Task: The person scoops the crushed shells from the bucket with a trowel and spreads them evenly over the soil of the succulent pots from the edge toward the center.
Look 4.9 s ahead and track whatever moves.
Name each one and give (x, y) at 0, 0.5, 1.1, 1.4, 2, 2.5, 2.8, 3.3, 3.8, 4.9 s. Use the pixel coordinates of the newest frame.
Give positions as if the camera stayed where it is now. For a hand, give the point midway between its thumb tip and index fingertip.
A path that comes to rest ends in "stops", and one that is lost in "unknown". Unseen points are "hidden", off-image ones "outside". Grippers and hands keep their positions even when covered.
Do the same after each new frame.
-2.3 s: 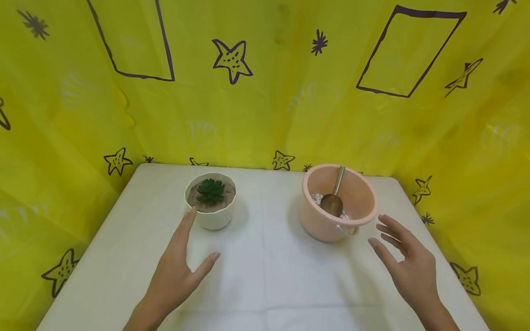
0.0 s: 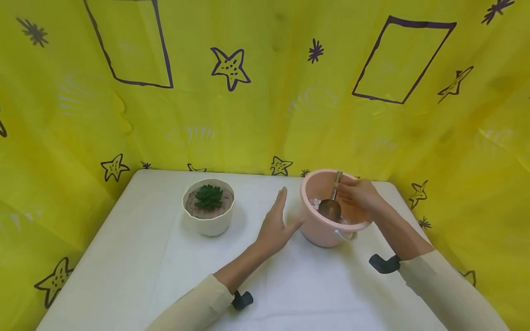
metal trowel scoop: (331, 204) (332, 204) (331, 204) (332, 205) (334, 206) (338, 189) (334, 191) (333, 194) (334, 195) (334, 199)
left hand: (299, 202) (307, 203) (314, 203) stops
right hand: (340, 184) (339, 185) (338, 180) (341, 177) (344, 179) (352, 168) (343, 174) (339, 177) (344, 175) (349, 178)

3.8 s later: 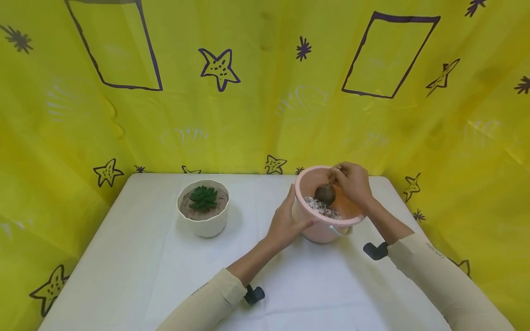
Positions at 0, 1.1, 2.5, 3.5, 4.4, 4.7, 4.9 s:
metal trowel scoop: (326, 191) (327, 195) (322, 208) (320, 207) (321, 202) stops
right hand: (337, 171) (342, 174) (333, 188) (330, 186) (335, 182) (337, 180) (339, 180)

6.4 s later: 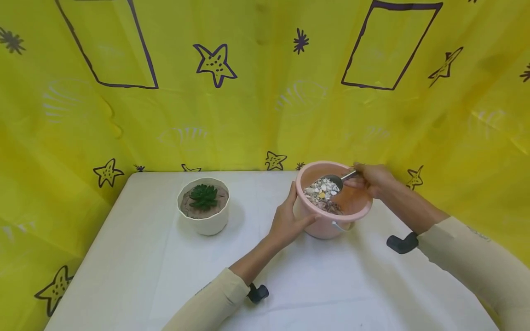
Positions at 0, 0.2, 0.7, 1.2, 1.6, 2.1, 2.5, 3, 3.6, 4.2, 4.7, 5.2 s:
metal trowel scoop: (330, 184) (331, 183) (341, 179) (348, 179) (349, 179) (346, 176) (329, 167) (294, 156) (266, 156) (243, 160) (241, 166) (242, 171)
right hand: (355, 167) (359, 167) (371, 163) (378, 166) (379, 168) (377, 164) (358, 155) (321, 145) (296, 141) (274, 143) (270, 147) (269, 150)

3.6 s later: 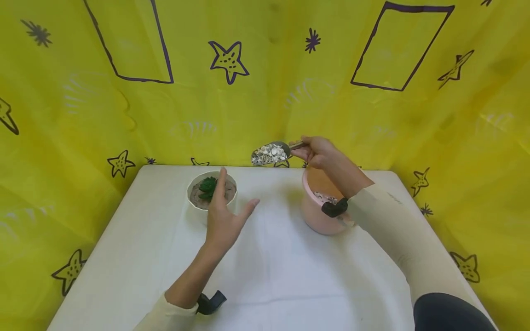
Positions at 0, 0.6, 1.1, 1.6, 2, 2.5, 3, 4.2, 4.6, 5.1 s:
metal trowel scoop: (274, 153) (252, 156) (249, 162) stops
left hand: (244, 184) (204, 190) (203, 198) (204, 198) stops
right hand: (304, 139) (282, 140) (278, 145) (277, 147) (277, 147) (276, 146) stops

